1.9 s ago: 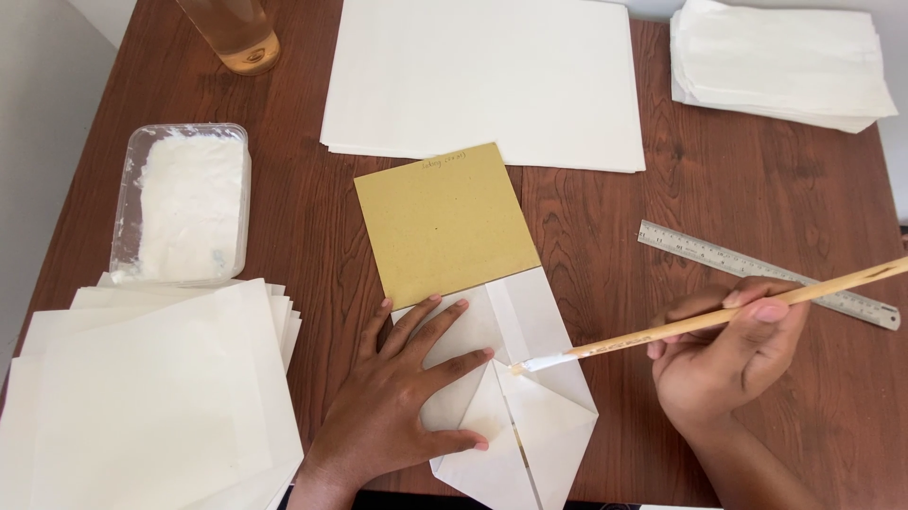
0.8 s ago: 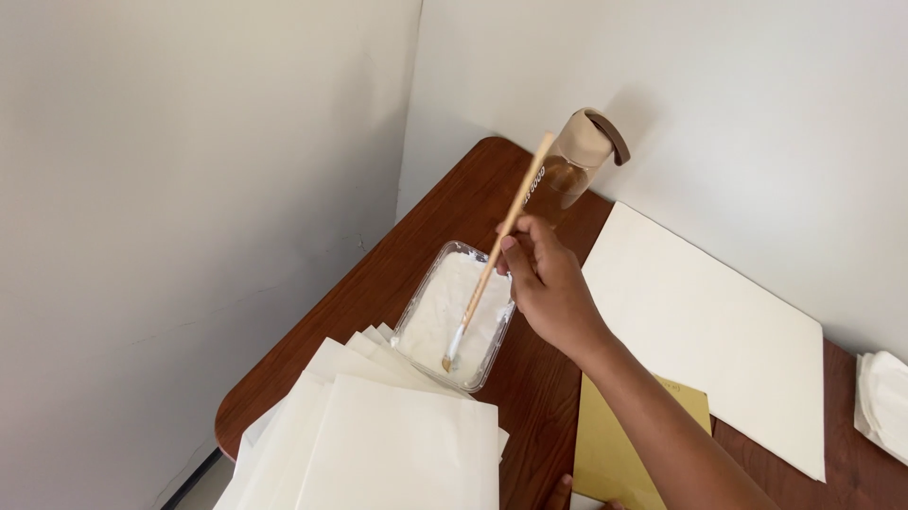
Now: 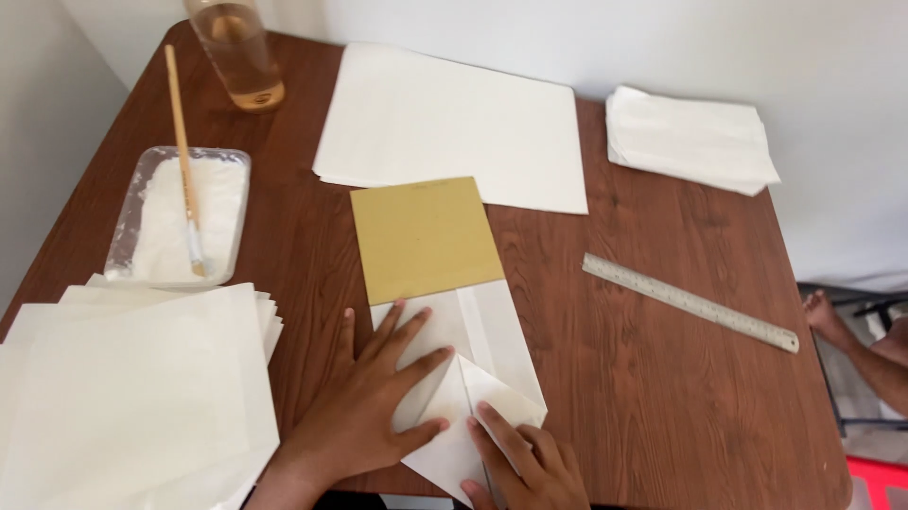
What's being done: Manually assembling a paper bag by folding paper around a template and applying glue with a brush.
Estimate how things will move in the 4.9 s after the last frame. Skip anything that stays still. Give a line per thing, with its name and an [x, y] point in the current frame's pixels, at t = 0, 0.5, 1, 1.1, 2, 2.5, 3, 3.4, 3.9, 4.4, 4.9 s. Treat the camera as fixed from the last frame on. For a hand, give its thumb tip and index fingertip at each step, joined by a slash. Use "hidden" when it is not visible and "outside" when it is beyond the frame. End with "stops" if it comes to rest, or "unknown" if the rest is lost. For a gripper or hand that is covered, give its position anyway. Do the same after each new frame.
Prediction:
left hand: [448, 423]/[450, 354] [463, 359]/[461, 361] [460, 359]/[458, 363] [455, 355]/[456, 363] [428, 404]/[434, 391] [432, 403]/[436, 400] [440, 391]/[436, 400] [436, 399]/[439, 389] [429, 395]/[431, 399] [412, 421]/[439, 403] [459, 420]/[438, 413]
right hand: [464, 474]/[476, 422] [457, 483]/[476, 424] [455, 475]/[474, 425] [456, 475]/[475, 427] [496, 443]/[476, 424] [488, 391]/[486, 388] [480, 396]/[473, 369] [486, 404]/[474, 399] [479, 409]/[479, 411] [479, 420]/[483, 420] [492, 454]/[494, 449]

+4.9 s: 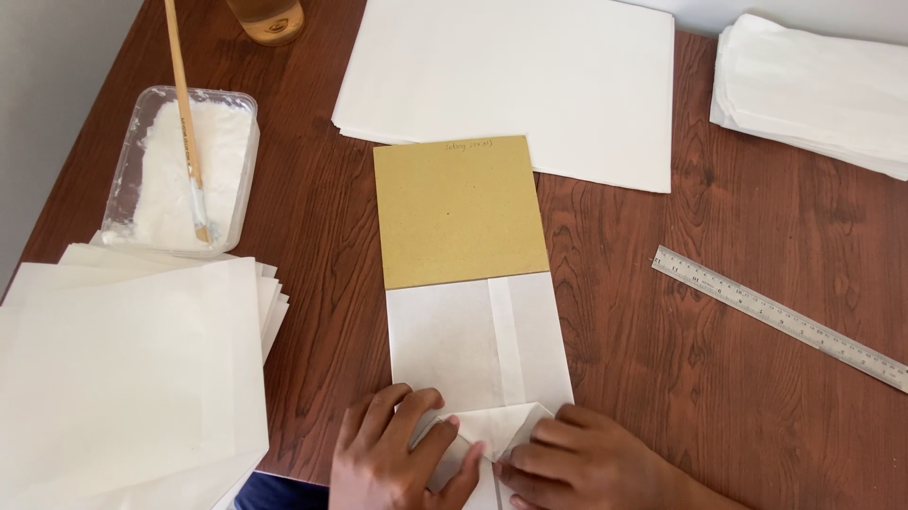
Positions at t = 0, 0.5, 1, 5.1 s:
wooden glue brush: [184, 106] [184, 106] [184, 106] [727, 472]
white paper bag: [480, 385] [482, 389] [483, 399] [458, 366]
yellow cardboard template: [460, 211] [460, 211] [460, 211] [441, 193]
left hand: [473, 443]/[451, 428] [493, 439]/[452, 433] [493, 446]/[450, 432] [424, 474]/[453, 441]
right hand: [508, 490]/[511, 481] [506, 420]/[537, 333] [516, 420]/[534, 338] [797, 503]/[738, 481]

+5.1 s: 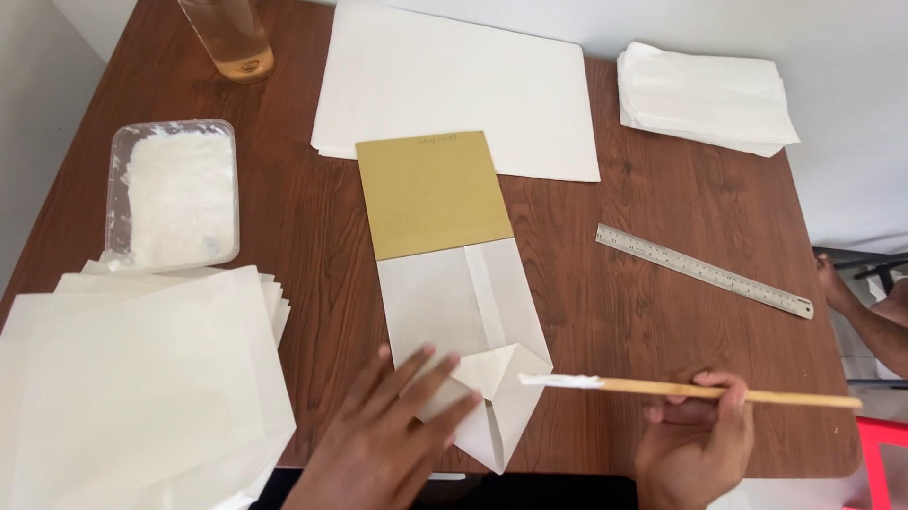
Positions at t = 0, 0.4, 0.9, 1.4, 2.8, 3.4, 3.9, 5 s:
wooden glue brush: [688, 391] [623, 495] [605, 508] [658, 493] [646, 503] [649, 497] [658, 481] [707, 462]
left hand: [448, 438]/[469, 403] [452, 389]/[468, 359] [455, 385]/[470, 354] [454, 385]/[469, 355] [453, 385]/[470, 353] [453, 384]/[469, 351] [453, 384]/[469, 351] [461, 420]/[462, 363]
right hand: [739, 393]/[697, 389] [636, 498]/[611, 509] [628, 498]/outside outside/[678, 492] outside/[640, 498] outside/[650, 496] [704, 505]/[667, 482] [792, 497]/[759, 472]

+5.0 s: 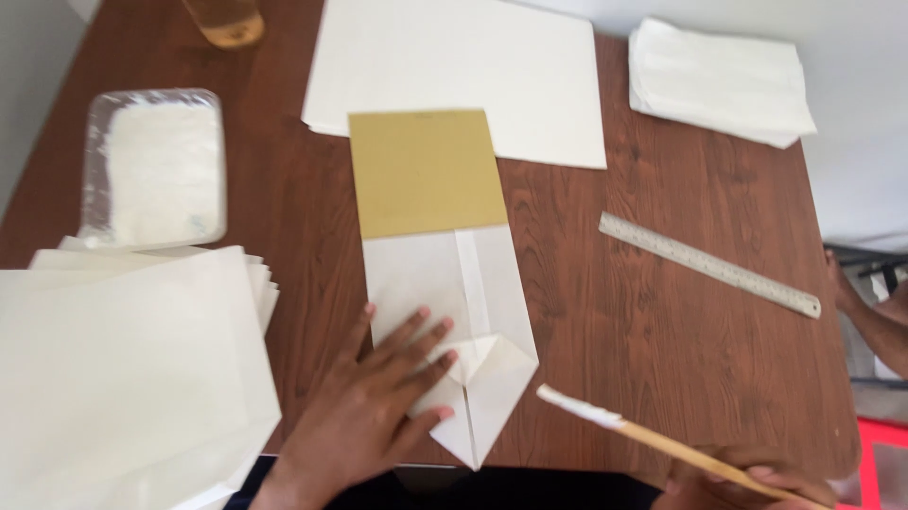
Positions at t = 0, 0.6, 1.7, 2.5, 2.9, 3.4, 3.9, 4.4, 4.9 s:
wooden glue brush: [702, 462] [361, 50] [130, 117] stops
white paper bag: [450, 330] hidden [434, 314] [455, 369] [457, 364] [453, 362] stops
yellow cardboard template: [427, 173] [61, 205] [61, 205] [445, 201] stops
right hand: [791, 504]/[756, 475] [236, 97]/[253, 100] [460, 338]/[445, 319] [499, 464]/[497, 459] [501, 455]/[498, 463] [500, 453]/[495, 455] [492, 443]/[493, 442] [486, 447]/[492, 447] [481, 438]/[490, 437]

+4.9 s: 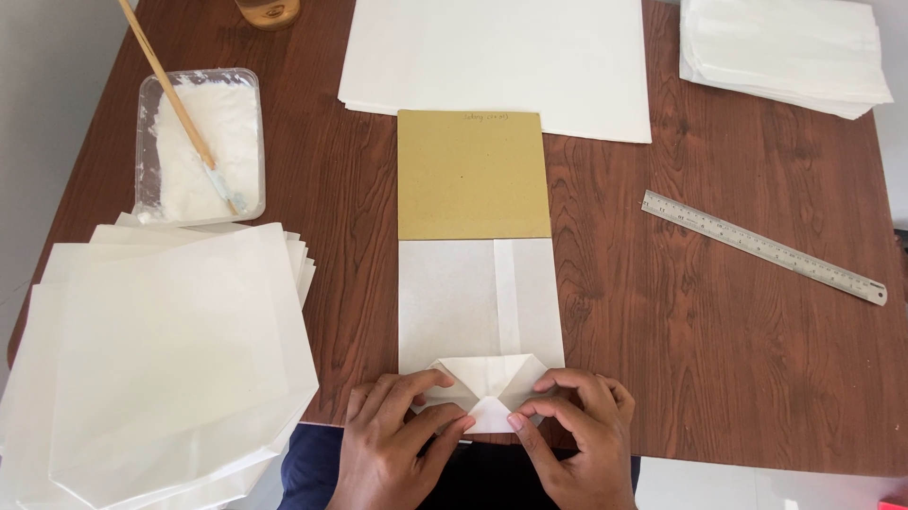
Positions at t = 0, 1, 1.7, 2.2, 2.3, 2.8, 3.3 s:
left hand: [469, 413]/[458, 418] [470, 398]/[455, 412] [484, 383]/[460, 355] [487, 380]/[462, 359] [489, 382]/[461, 359] [466, 436]/[469, 374] [427, 436]/[464, 415]
right hand: [511, 417]/[521, 416] [512, 402]/[524, 406] [496, 393]/[531, 398] [529, 415]/[561, 391] [513, 404]/[549, 381] [502, 392]/[521, 376] [534, 460]/[523, 432]

